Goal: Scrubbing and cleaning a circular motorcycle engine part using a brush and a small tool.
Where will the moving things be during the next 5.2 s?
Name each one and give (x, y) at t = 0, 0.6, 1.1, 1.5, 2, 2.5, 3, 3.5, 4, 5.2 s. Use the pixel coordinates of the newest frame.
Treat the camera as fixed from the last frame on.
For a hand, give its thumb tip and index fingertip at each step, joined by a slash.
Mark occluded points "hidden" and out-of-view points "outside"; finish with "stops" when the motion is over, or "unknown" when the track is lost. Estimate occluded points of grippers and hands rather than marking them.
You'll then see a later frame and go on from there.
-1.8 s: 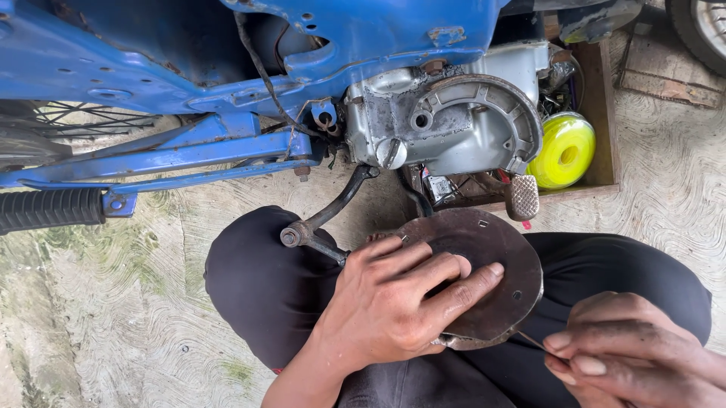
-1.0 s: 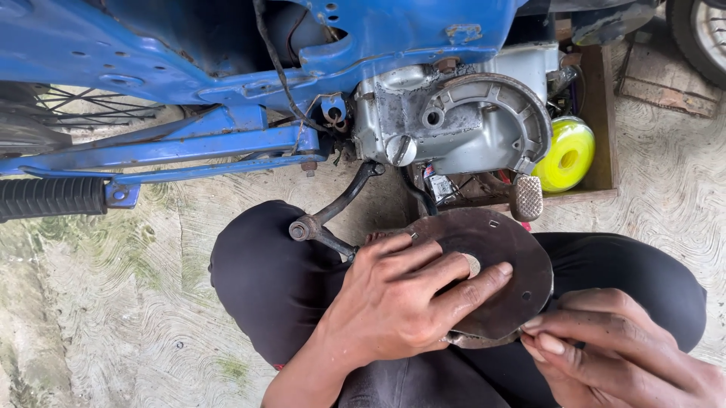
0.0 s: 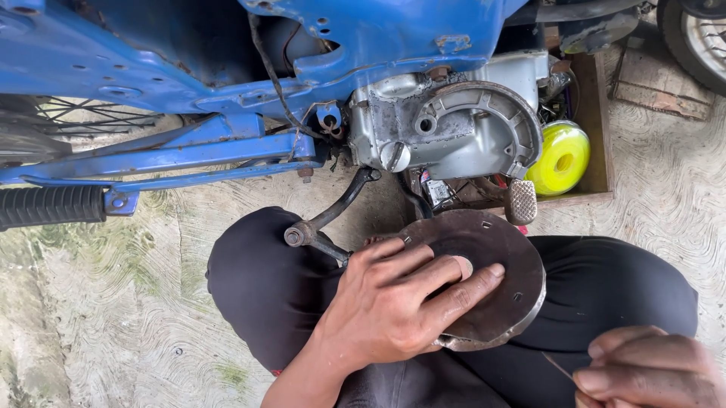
rusty round metal plate: (465, 278) (467, 281) (467, 281) (465, 280) (467, 281) (468, 281) (466, 281) (463, 275) (462, 276) (457, 243)
thin metal pick tool: (563, 371) (525, 355) (580, 376) (533, 334) (532, 353) (588, 401) (529, 357) (521, 341) (544, 362) (518, 297)
left hand: (462, 293)/(494, 267) (467, 298)/(499, 271) (465, 295)/(498, 270) (465, 297)/(499, 271) (466, 297)/(498, 269) (466, 301)/(499, 269) (467, 297)/(498, 270) (468, 294)/(497, 268) (464, 298)/(494, 262) (461, 263)/(493, 221)
right hand: (586, 380)/(608, 370) (529, 360)/(547, 349) (620, 396)/(631, 378) (551, 349)/(588, 348) (540, 366)/(544, 354) (596, 394)/(617, 402) (537, 375)/(553, 376) (527, 362)/(543, 359) (555, 384)/(594, 378) (514, 304)/(526, 295)

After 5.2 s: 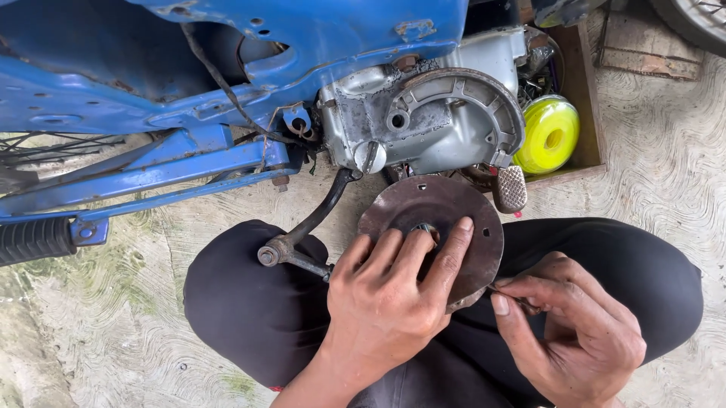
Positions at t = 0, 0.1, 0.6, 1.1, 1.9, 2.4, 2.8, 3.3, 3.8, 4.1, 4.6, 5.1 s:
right hand: (496, 299)/(507, 289) (495, 297)/(505, 286) (492, 290)/(499, 283) (495, 284)/(500, 280) (491, 286)/(497, 282) (489, 285)/(495, 280) (490, 282)/(496, 280) (490, 283)/(495, 277) (488, 287)/(492, 281) stops

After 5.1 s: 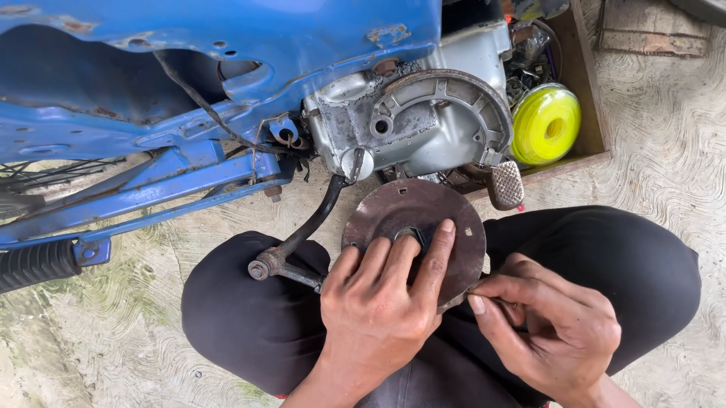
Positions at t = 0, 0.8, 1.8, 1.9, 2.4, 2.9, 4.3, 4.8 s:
rusty round metal plate: (413, 245) (411, 244) (424, 252) (429, 258) (439, 290) (460, 304) (477, 270) (437, 270)
thin metal pick tool: (483, 297) (486, 291) (500, 305) (516, 289) (539, 296) (562, 291) (554, 307) (496, 325)
left hand: (416, 260)/(441, 213) (415, 261)/(441, 214) (437, 283)/(459, 229) (445, 290)/(465, 242) (445, 347)/(483, 290) (450, 342)/(497, 324) (457, 316)/(535, 268) (453, 295)/(486, 260)
right hand: (481, 286)/(484, 283) (477, 294)/(481, 287) (495, 292)/(502, 289) (506, 292)/(513, 288) (534, 304)/(535, 300) (568, 303)/(555, 292) (545, 317)/(550, 311) (503, 329)/(514, 320)

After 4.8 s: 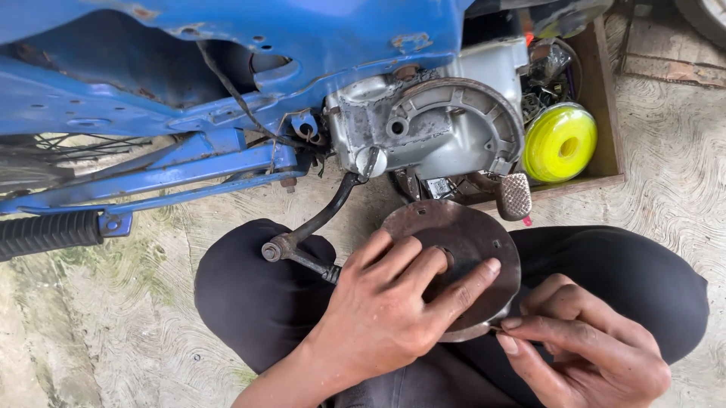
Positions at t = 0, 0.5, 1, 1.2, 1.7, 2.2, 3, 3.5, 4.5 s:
thin metal pick tool: (497, 329) (494, 339) (538, 366) (530, 354) (509, 344) (503, 339) (504, 342) (510, 341) (520, 353)
right hand: (503, 333)/(514, 325) (503, 355)/(507, 344) (553, 378)/(561, 376) (553, 374)/(557, 370) (523, 359)/(541, 346) (516, 357)/(531, 352) (525, 361)/(547, 359) (523, 353)/(544, 357) (540, 375)/(561, 375)

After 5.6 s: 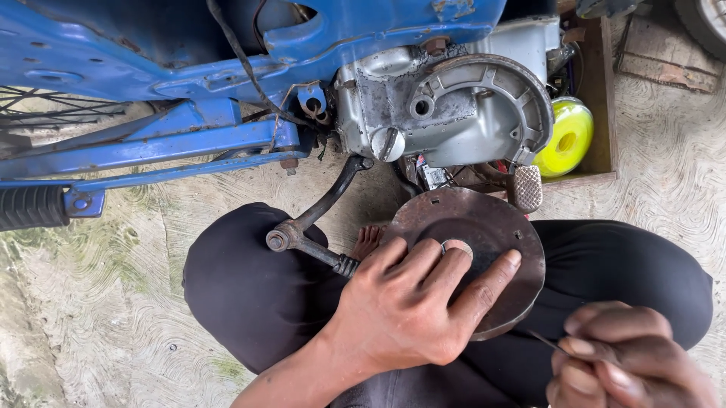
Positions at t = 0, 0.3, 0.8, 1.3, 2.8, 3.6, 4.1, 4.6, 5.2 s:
thin metal pick tool: (549, 343) (518, 334) (518, 327) (532, 339) (533, 339) (537, 350) (534, 341) (537, 337) (548, 341)
left hand: (470, 278)/(507, 247) (474, 278)/(508, 246) (476, 281)/(507, 245) (471, 274)/(508, 245) (475, 283)/(511, 251) (479, 281)/(514, 255) (481, 282)/(515, 256) stops
right hand: (576, 378)/(609, 377) (528, 352)/(555, 360) (527, 346)/(551, 351) (556, 365)/(587, 372) (552, 356)/(578, 365) (554, 373)/(581, 372) (552, 357)/(576, 361) (549, 345)/(574, 357) (562, 362)/(594, 364)

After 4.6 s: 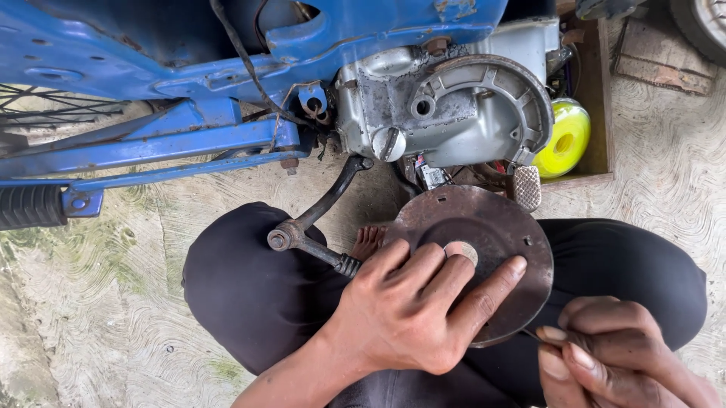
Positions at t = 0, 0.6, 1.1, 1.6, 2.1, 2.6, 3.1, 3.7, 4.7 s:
right hand: (545, 344)/(570, 355) (558, 360)/(590, 362) (537, 351)/(558, 358) (560, 362)/(586, 365) (532, 341)/(558, 348) (531, 341)/(556, 347) (540, 344)/(562, 354) (535, 341)/(563, 349) (532, 335)/(557, 345)

